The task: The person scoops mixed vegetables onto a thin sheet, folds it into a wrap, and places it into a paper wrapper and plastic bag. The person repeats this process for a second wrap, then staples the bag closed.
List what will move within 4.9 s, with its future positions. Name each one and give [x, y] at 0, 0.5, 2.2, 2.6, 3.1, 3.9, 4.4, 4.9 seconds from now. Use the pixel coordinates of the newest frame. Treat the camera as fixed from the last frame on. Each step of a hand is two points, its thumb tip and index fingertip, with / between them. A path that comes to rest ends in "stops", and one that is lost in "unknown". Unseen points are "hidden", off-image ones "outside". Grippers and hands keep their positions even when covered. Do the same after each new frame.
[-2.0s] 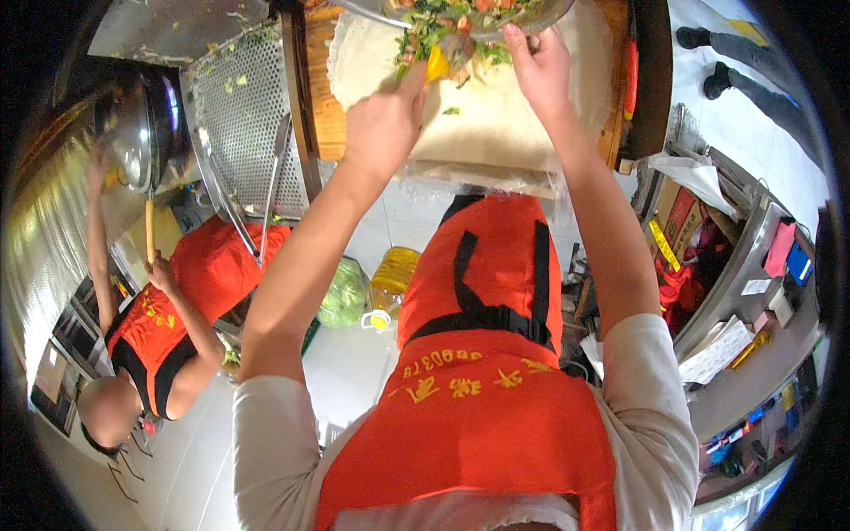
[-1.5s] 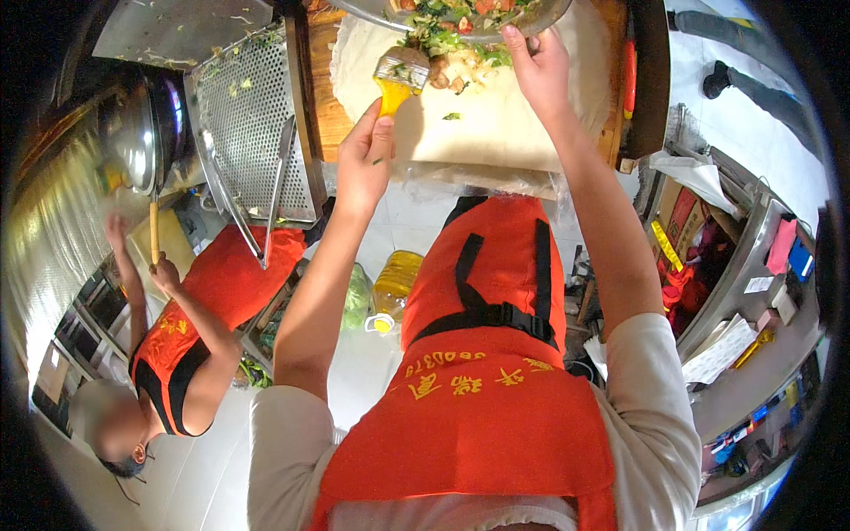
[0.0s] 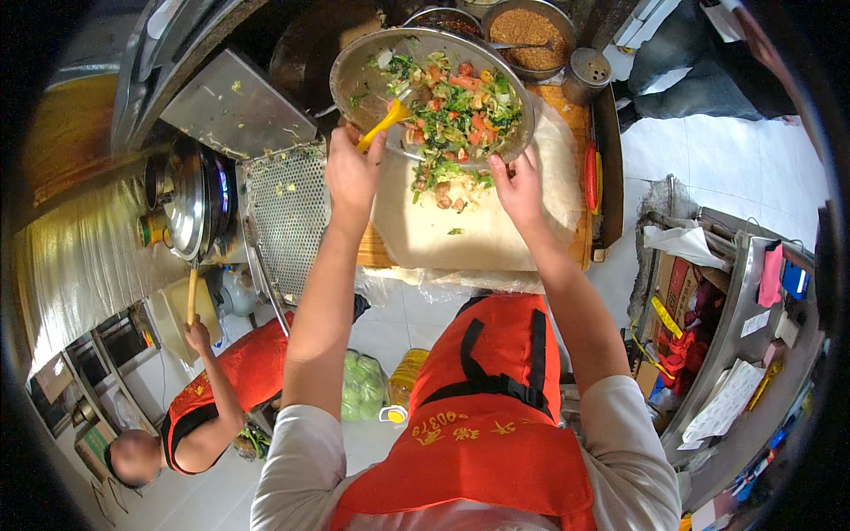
yellow-handled brush: [393, 115] [394, 112] [394, 118] [394, 118] [394, 118] [394, 118] [404, 189] [427, 215]
red and yellow scissors: [591, 166] [591, 166] [414, 256] [420, 257] [409, 275] [580, 170] stops
left hand: [381, 133]/[355, 136] [375, 133]/[362, 140] [415, 285]/[402, 256] [409, 281]/[403, 257] [409, 299]/[404, 274] [425, 146]/[410, 128] [402, 221]/[392, 205] [423, 238]/[417, 223]

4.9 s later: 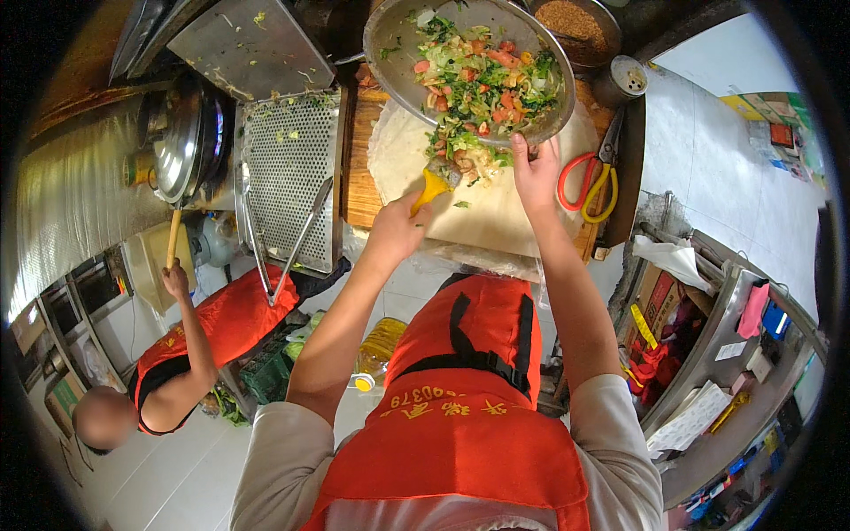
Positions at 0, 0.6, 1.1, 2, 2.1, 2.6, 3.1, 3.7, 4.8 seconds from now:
yellow-handled brush: [434, 185] [445, 157] [467, 161] [466, 189] [447, 167] [431, 129] [465, 131] [457, 154] [463, 118]
left hand: [428, 207]/[422, 191] [436, 190]/[438, 182] [433, 183]/[441, 160] [438, 220]/[445, 198] [428, 201]/[429, 177] [418, 168]/[417, 143] [441, 159]/[447, 134] [423, 169]/[435, 144] [435, 147]/[439, 127]

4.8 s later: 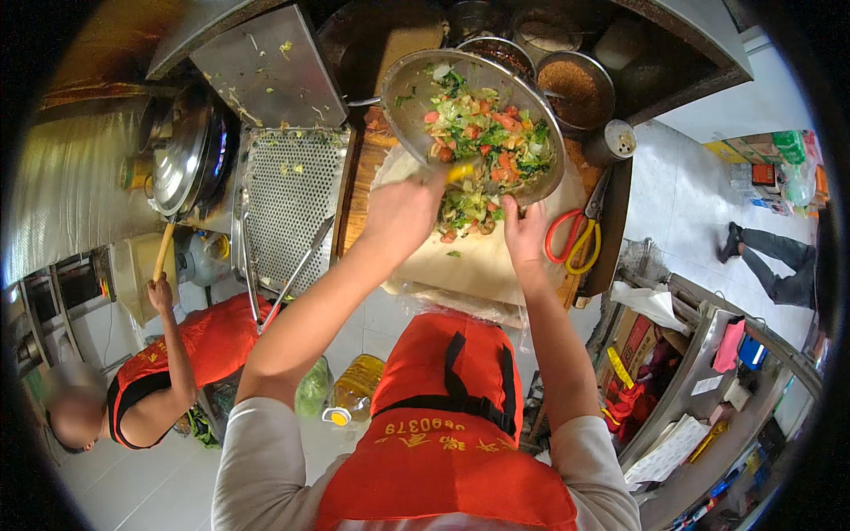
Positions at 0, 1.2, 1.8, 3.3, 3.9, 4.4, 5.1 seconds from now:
steel mixing bowl: [473, 127] [458, 111] [479, 99] [517, 48] stops
yellow-handled brush: [461, 171] [494, 199] [443, 190] [437, 219] [451, 227] [429, 207] [419, 185]
left hand: [433, 197]/[438, 178] [469, 221]/[471, 207] [417, 216]/[428, 214] [400, 216]/[421, 213] [412, 216]/[429, 213] [389, 226]/[408, 213] [407, 230]/[402, 222]
right hand: [506, 198]/[513, 191] [525, 175]/[523, 170] [560, 157]/[558, 154] [476, 294]/[484, 262] [473, 299]/[485, 259] stops

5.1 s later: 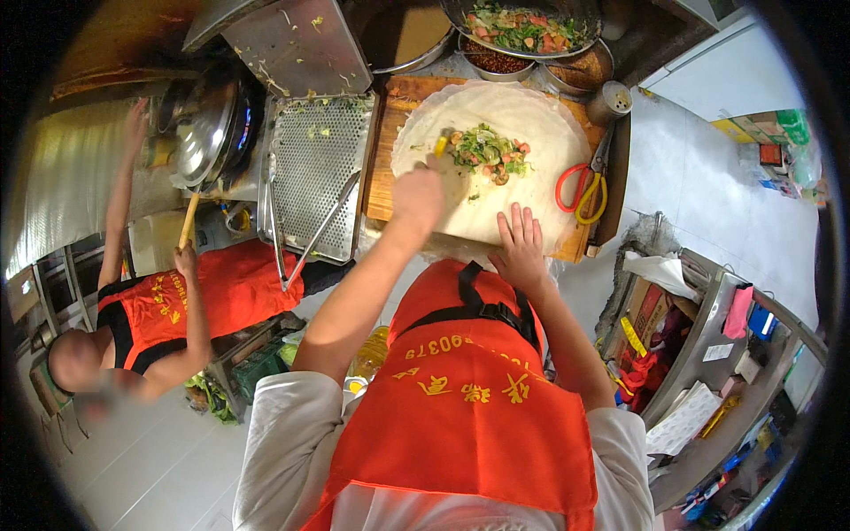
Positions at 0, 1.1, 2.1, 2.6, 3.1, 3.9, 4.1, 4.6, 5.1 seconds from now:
yellow-handled brush: [440, 146] [401, 46] [458, 99] [424, 132] [529, 164] outside stops
red and yellow scissors: [590, 177] [590, 177] [590, 177] [590, 177] [590, 177] [590, 177] [590, 177] [590, 177] [620, 176]
thin round wrap sheet: [490, 161] [490, 161] [490, 161] [490, 161] [490, 161] [490, 161] [489, 160] [510, 153] [501, 165]
left hand: [429, 182]/[424, 176] [396, 65]/[390, 58] [447, 105]/[446, 96] [407, 144]/[406, 142] [511, 181]/[517, 168] [441, 224]/[420, 219] [446, 208]/[439, 207] [472, 198]/[471, 200] [456, 209]/[456, 217]

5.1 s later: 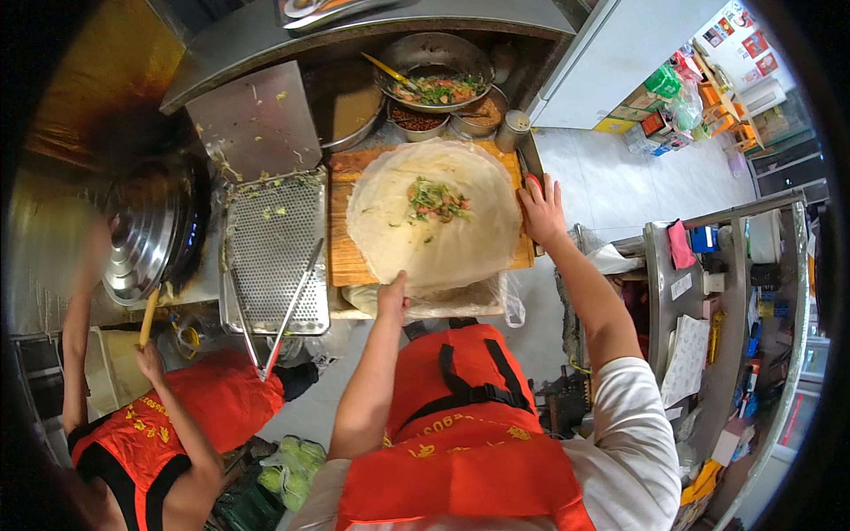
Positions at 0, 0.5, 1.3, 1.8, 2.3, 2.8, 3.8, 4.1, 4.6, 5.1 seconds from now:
thin round wrap sheet: [434, 215] [424, 215] [429, 218] [442, 215] [438, 208] [428, 214] [424, 193] [427, 216] [429, 234] [429, 226]
left hand: [404, 271]/[406, 279] [394, 279]/[389, 284] [407, 279]/[408, 287] [421, 279]/[430, 285] [429, 265]/[432, 275] [426, 277]/[432, 288] [429, 204]/[424, 190] [432, 257]/[428, 230] [435, 273]/[435, 254] [434, 274]/[432, 255]
right hand: [529, 213]/[523, 190] [502, 223]/[497, 201] [462, 282]/[466, 281] [488, 287]/[484, 287] [485, 249]/[478, 255] [473, 295]/[476, 292] [430, 196]/[426, 179] [438, 258]/[432, 227] [439, 272]/[439, 249] [438, 272]/[438, 250]

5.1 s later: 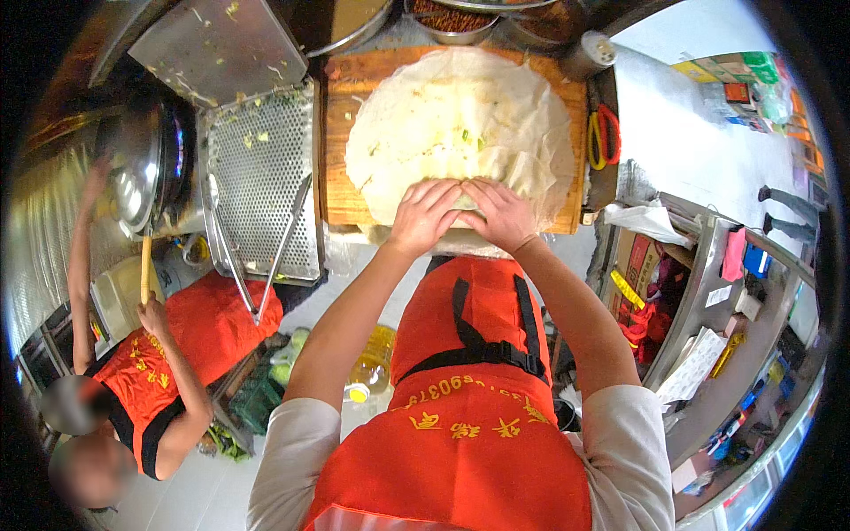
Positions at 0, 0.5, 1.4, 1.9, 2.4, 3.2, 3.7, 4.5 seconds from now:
thin round wrap sheet: [460, 157] [460, 145] [455, 138] [480, 135] [449, 133] [451, 140] [442, 114] [438, 129]
left hand: [458, 210]/[459, 187] [447, 164]/[443, 155] [440, 171]/[436, 163] [451, 164]/[447, 158] [447, 175]/[443, 148] [460, 178]/[454, 153] [433, 101]/[428, 92] [435, 145]/[441, 109]
right hand: [464, 209]/[468, 182] [465, 181]/[465, 152] [462, 168]/[468, 141] [538, 154]/[535, 163] [460, 175]/[459, 158] [462, 146]/[462, 137] [451, 151]/[451, 96] [445, 140]/[445, 119]

